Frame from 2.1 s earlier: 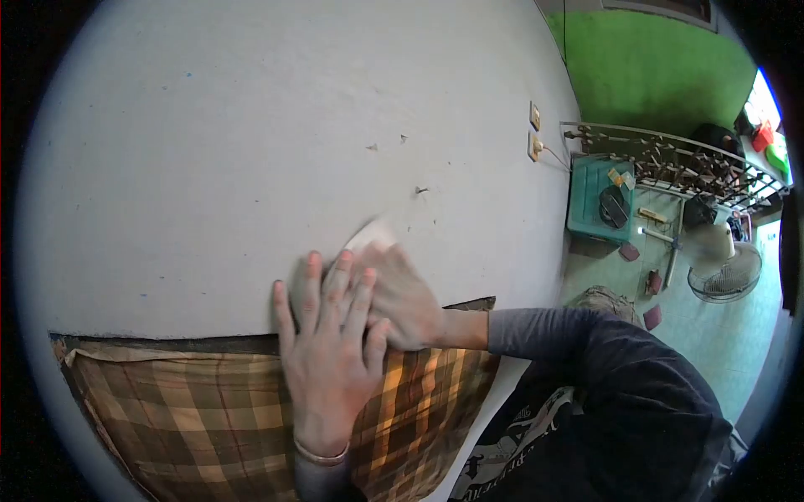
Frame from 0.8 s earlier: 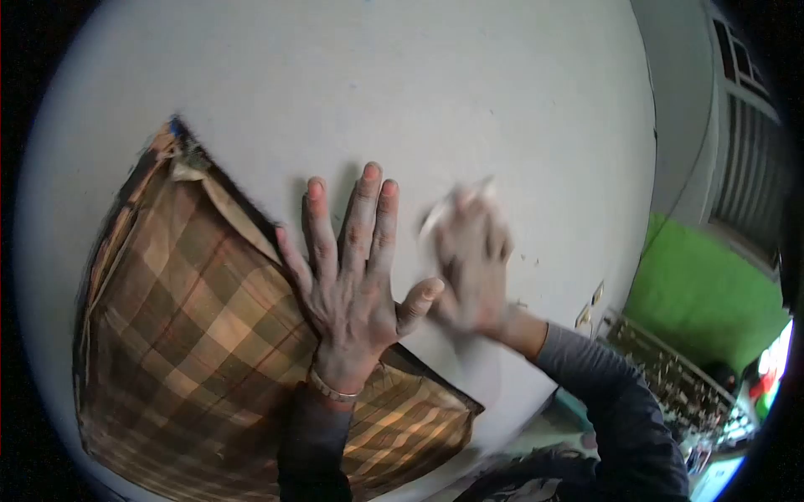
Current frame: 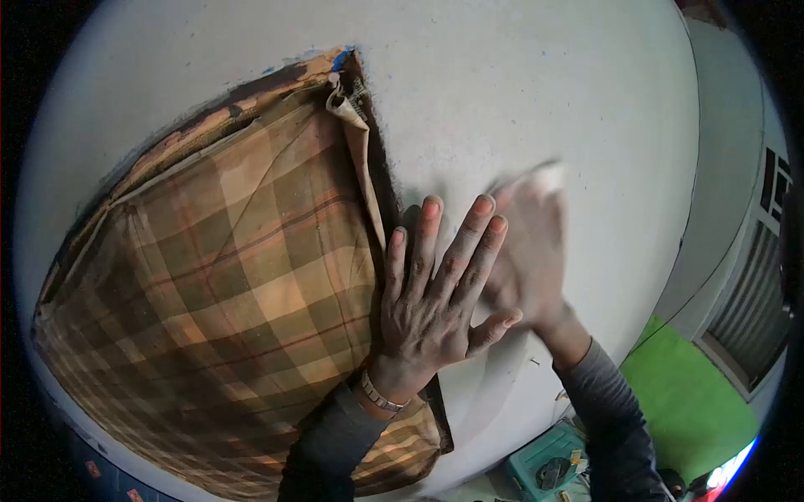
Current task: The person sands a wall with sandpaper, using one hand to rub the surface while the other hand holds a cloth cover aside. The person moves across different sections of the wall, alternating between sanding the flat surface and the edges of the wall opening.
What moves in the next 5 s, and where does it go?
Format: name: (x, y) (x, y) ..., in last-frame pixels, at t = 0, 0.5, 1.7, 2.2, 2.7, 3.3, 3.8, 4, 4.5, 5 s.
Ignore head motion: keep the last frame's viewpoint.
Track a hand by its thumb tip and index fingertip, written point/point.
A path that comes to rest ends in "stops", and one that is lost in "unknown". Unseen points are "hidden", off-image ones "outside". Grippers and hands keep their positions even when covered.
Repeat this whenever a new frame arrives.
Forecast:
white sandpaper sheet: (538, 188) (529, 150) (529, 63) (437, 92) (419, 136) (432, 89) (493, 35) (451, 44) (405, 127) (561, 28)
left hand: (519, 309)/(484, 213) (516, 313)/(487, 218) (503, 315)/(489, 238) (494, 322)/(479, 254) (494, 326)/(481, 263) (489, 316)/(463, 258) (491, 318)/(449, 265) (490, 320)/(456, 267) (485, 317)/(464, 268) (489, 318)/(469, 269)
right hand: (487, 267)/(499, 203) (475, 215)/(490, 140) (454, 149)/(452, 70) (439, 227)/(382, 169) (437, 219)/(385, 157) (396, 175)/(381, 78) (390, 167)/(408, 41) (400, 162)/(383, 61) (408, 210)/(357, 141) (468, 74)/(485, 0)

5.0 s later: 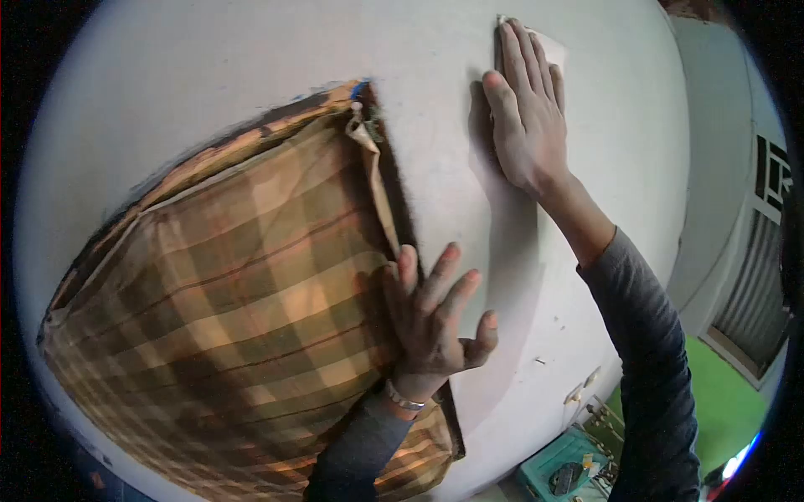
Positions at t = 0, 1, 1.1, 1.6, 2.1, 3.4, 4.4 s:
white sandpaper sheet: (540, 53) hidden hidden hidden (210, 9) (34, 238) hidden
left hand: (491, 312)/(471, 268) (137, 233)/(100, 185) (110, 199)/(87, 153) (53, 226)/(41, 189) (53, 237)/(36, 203) (47, 278)/(32, 256) unknown
right hand: (463, 100)/(475, 32) outside outside (199, 18)/outside (165, 60)/(189, 6) (49, 266)/(33, 241) unknown

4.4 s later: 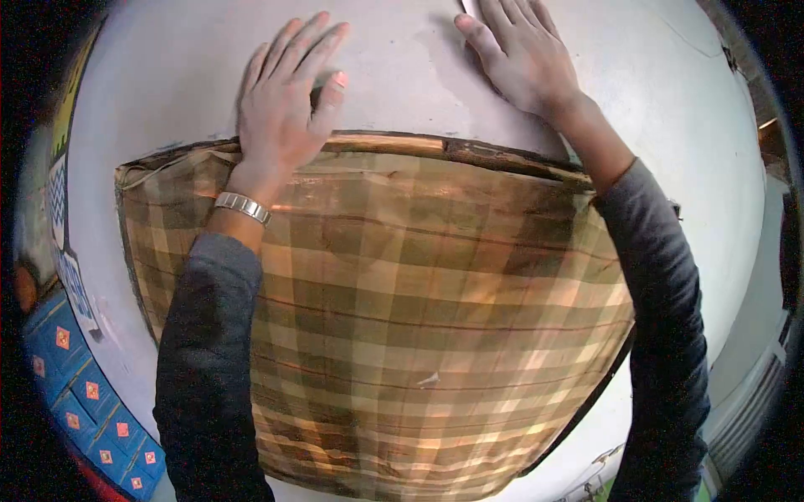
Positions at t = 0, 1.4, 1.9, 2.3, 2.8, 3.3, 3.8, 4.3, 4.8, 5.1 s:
white sandpaper sheet: (475, 10) (371, 34) (380, 57) (373, 57) (365, 47) outside outside (239, 44) (200, 119) (177, 104)
left hand: (337, 70)/(346, 23) (330, 66)/(306, 19) (327, 76)/(299, 32) (322, 68)/(294, 20) (317, 68)/(313, 19) (299, 73)/(283, 21) (217, 90)/(207, 51) (188, 101)/(180, 66) (169, 150)/(158, 115) (159, 170)/(143, 140)
right hand: (445, 41)/outside (372, 66)/(367, 11) (390, 71)/(389, 25) (373, 95)/(366, 35) (353, 74)/(362, 11) (338, 47)/outside (255, 61)/(252, 17) (228, 108)/(211, 69) (189, 173)/(173, 122) (154, 176)/(152, 115)

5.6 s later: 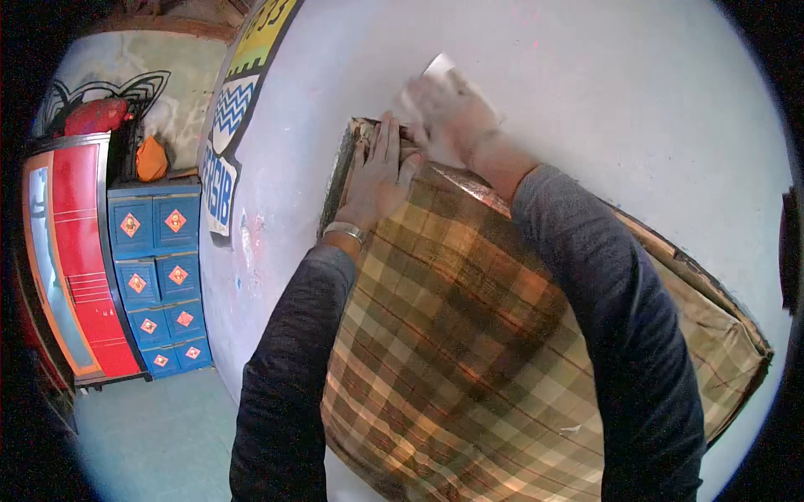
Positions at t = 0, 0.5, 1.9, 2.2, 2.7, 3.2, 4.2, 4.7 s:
white sandpaper sheet: (445, 83) (537, 85) (772, 269) hidden hidden hidden hidden hidden
left hand: (410, 157)/(394, 112) (402, 151)/(388, 112) (750, 262)/(762, 220) (761, 271)/(772, 232) unknown
right hand: (410, 135)/(405, 96) (515, 130)/(511, 82) (762, 279)/(774, 236) unknown

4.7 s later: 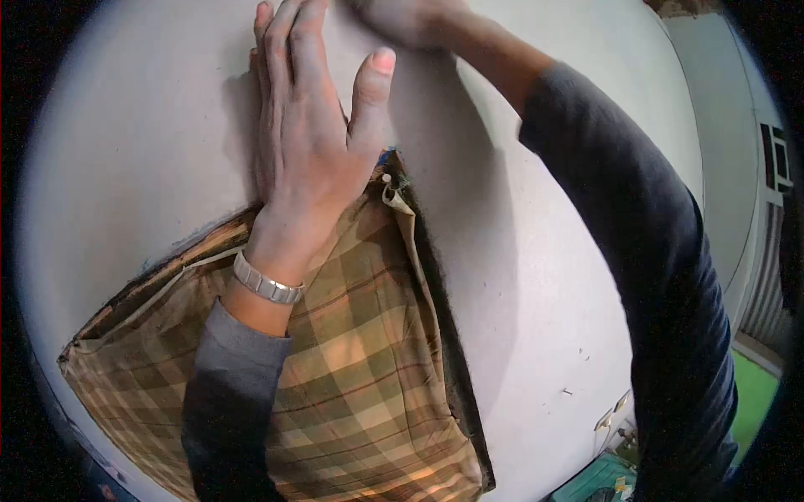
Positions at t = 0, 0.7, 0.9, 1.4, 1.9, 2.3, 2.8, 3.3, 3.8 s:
left hand: (380, 59)/outside (278, 17)/outside (284, 12)/outside (294, 12)/outside (295, 3)/outside (285, 3)/outside outside outside outside
right hand: outside outside outside outside outside outside outside (336, 16)/outside outside

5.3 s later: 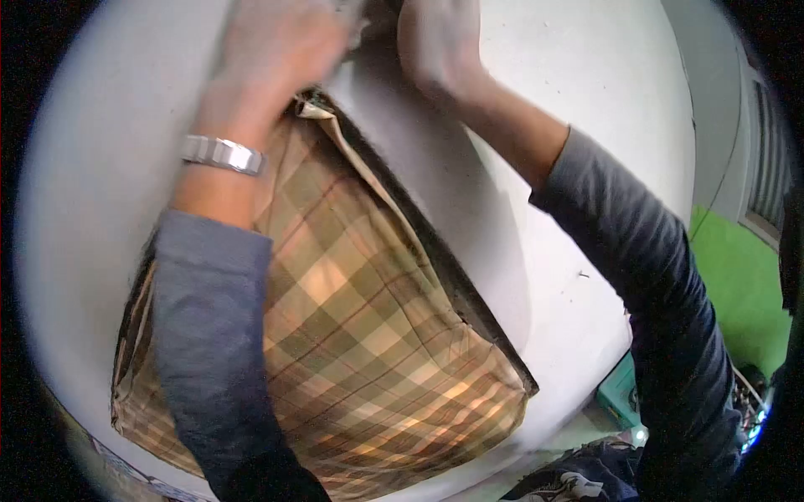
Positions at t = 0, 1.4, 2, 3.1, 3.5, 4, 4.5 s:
white sandpaper sheet: hidden (371, 41) (376, 40) (426, 85) (492, 185) (476, 160) (426, 99)
left hand: outside (430, 49)/outside (447, 83)/(458, 9) (474, 155)/(491, 75) (481, 203)/(505, 139) (483, 187)/(500, 109) (479, 160)/(483, 82)
right hand: outside (518, 260)/(527, 212) (518, 262)/(526, 214) (520, 262)/(531, 213) (520, 261)/(538, 210) (530, 258)/(547, 213) (543, 261)/(559, 218)

